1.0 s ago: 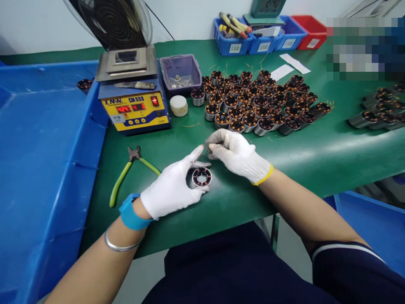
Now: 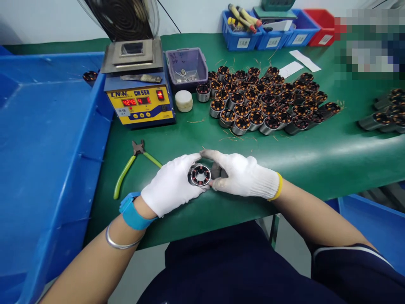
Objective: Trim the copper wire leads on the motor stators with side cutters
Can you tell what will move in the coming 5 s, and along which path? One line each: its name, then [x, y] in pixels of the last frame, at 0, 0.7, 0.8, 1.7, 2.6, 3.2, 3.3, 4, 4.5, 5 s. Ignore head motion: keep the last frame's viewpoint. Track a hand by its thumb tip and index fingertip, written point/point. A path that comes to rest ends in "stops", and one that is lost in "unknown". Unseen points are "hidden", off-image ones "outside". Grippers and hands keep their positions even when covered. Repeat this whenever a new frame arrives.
copper-wound motor stator: [199, 176] [200, 175] [200, 174] [198, 179] [195, 179] [198, 180] [198, 180] [192, 167] [188, 162] [187, 161]
left hand: [206, 182]/[204, 157] [213, 184]/[204, 169] [217, 183]/[203, 164] [204, 186]/[202, 147] [200, 186]/[201, 150] [208, 191]/[200, 148] [207, 189]/[200, 148] [206, 173]/[179, 130] [205, 166]/[176, 129] [205, 166]/[178, 130]
right hand: [211, 182]/[201, 155] [215, 163]/[213, 164] [214, 162]/[211, 164] [217, 167]/[215, 167] [214, 166]/[211, 164] [214, 170]/[214, 170] [212, 168]/[214, 168] [204, 167]/[194, 142] [205, 163]/[194, 142] [202, 162]/[194, 146]

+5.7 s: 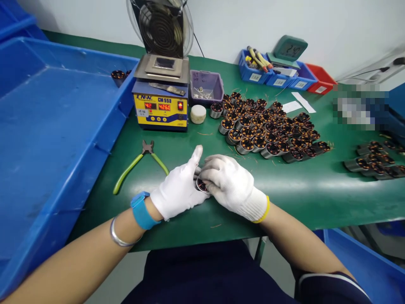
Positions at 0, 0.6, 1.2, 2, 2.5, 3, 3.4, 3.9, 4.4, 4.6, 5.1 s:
copper-wound motor stator: [202, 183] [197, 178] [196, 178] [195, 178] [195, 178] [196, 179] [196, 179] [198, 182] stops
left hand: [206, 188]/[200, 145] [204, 186]/[199, 147] [205, 185]/[199, 148] [206, 184]/[204, 168] [205, 184]/[202, 168] [203, 184]/[206, 167] [209, 184]/[207, 170] [204, 183]/[205, 181] [203, 182]/[205, 183] [201, 188]/[205, 183] [203, 197]/[210, 161]
right hand: [206, 180]/[199, 177] [222, 186]/[222, 181] [216, 174]/[219, 174] unknown

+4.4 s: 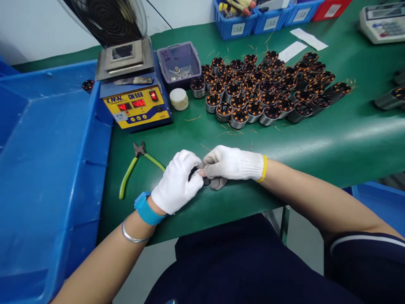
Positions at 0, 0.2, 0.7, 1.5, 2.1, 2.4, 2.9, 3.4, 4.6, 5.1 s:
copper-wound motor stator: [195, 175] [194, 174] [194, 173] [192, 172] [194, 170] [194, 173] [193, 166] [192, 163] [198, 172] [199, 178]
left hand: [198, 170]/[200, 171] [198, 176]/[200, 170] [202, 184]/[198, 146] [200, 175]/[203, 160] [199, 174]/[207, 159] [199, 174]/[203, 150] [194, 159]/[196, 161] [202, 186]/[190, 165] [190, 152]/[202, 176] [196, 171]/[189, 170]
right hand: [192, 178]/[207, 178] [194, 175]/[205, 180] [201, 172]/[205, 178] [203, 170]/[208, 175] [204, 169]/[207, 175] [203, 168]/[206, 175] [206, 168]/[205, 173] [207, 165]/[208, 168] [211, 168]/[213, 170] [213, 168]/[213, 171]

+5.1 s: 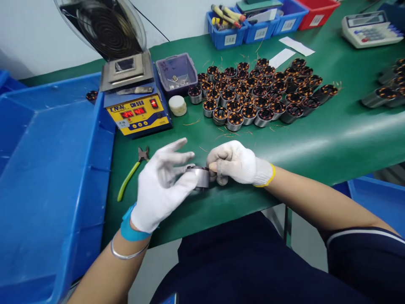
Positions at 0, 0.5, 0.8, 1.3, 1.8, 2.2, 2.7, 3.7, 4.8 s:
copper-wound motor stator: [198, 178] [190, 165] [189, 165] [186, 171] [188, 171] [188, 171] hidden hidden [172, 158]
green-handled side cutters: [143, 159] [143, 159] [143, 159] [143, 159] [138, 154] [140, 134] [245, 100] [221, 123] [195, 158]
left hand: [195, 171]/[189, 171] [192, 171]/[186, 153] [193, 169]/[190, 147] [185, 168]/[171, 147] [145, 159]/[134, 155] [154, 155]/[120, 153] [242, 106]/[232, 109] [227, 144]/[208, 116] [180, 154]/[182, 158]
right hand: [211, 169]/[211, 171] [204, 157]/[204, 159] [206, 162]/[197, 155] [241, 116]/[237, 113] [226, 129]/[223, 122] [222, 152]/[221, 98] [210, 149]/[234, 88] [212, 153]/[212, 130] [215, 179]/[198, 163]

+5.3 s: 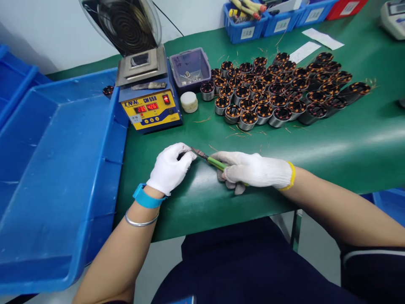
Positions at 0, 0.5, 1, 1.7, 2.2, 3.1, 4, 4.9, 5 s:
copper-wound motor stator: [182, 156] [181, 166] [288, 173] outside stops
green-handled side cutters: [206, 157] [226, 148] [244, 139] stops
copper-wound motor stator: [312, 114] [312, 114] [312, 114] [314, 112] [233, 173] [207, 177] [209, 169] stops
left hand: [192, 155]/[192, 159] [155, 127]/[166, 134] [176, 134]/[178, 136] [192, 140]/[188, 142] [212, 190]/[206, 147] [219, 187]/[210, 151] [222, 177]/[207, 145] [218, 177]/[207, 167] [218, 177]/[208, 159]
right hand: [222, 179]/[206, 161] [200, 179]/[193, 146] [287, 184]/[280, 161] [302, 120]/[309, 104] [236, 182]/[231, 173] [235, 164]/[232, 147] [221, 174]/[223, 157] [222, 162]/[221, 162] [224, 169]/[214, 157]

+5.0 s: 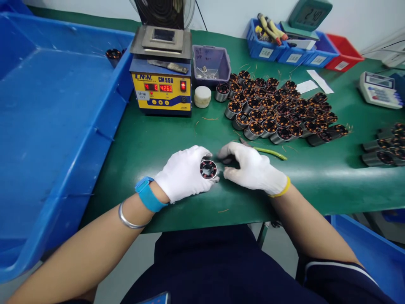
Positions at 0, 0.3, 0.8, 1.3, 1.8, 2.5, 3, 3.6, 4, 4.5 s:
copper-wound motor stator: [208, 169] [208, 167] [210, 171] [210, 172] [209, 170] [203, 163] [201, 164] [206, 169] [213, 174] [217, 174]
left hand: [218, 177]/[210, 157] [213, 174]/[210, 138] [208, 180]/[215, 139] [206, 181]/[214, 139] [205, 180]/[214, 140] [209, 171]/[206, 155] [204, 178]/[198, 159] [211, 174]/[210, 164] [207, 174]/[210, 169] [208, 173]/[212, 173]
right hand: [224, 170]/[216, 157] [213, 162]/[213, 162] [223, 164]/[224, 165] [225, 164]/[225, 167] [224, 169]/[226, 172] [211, 167]/[206, 164] [210, 184]/[211, 140] [215, 170]/[209, 170] [222, 173]/[214, 173] [223, 160]/[215, 153]

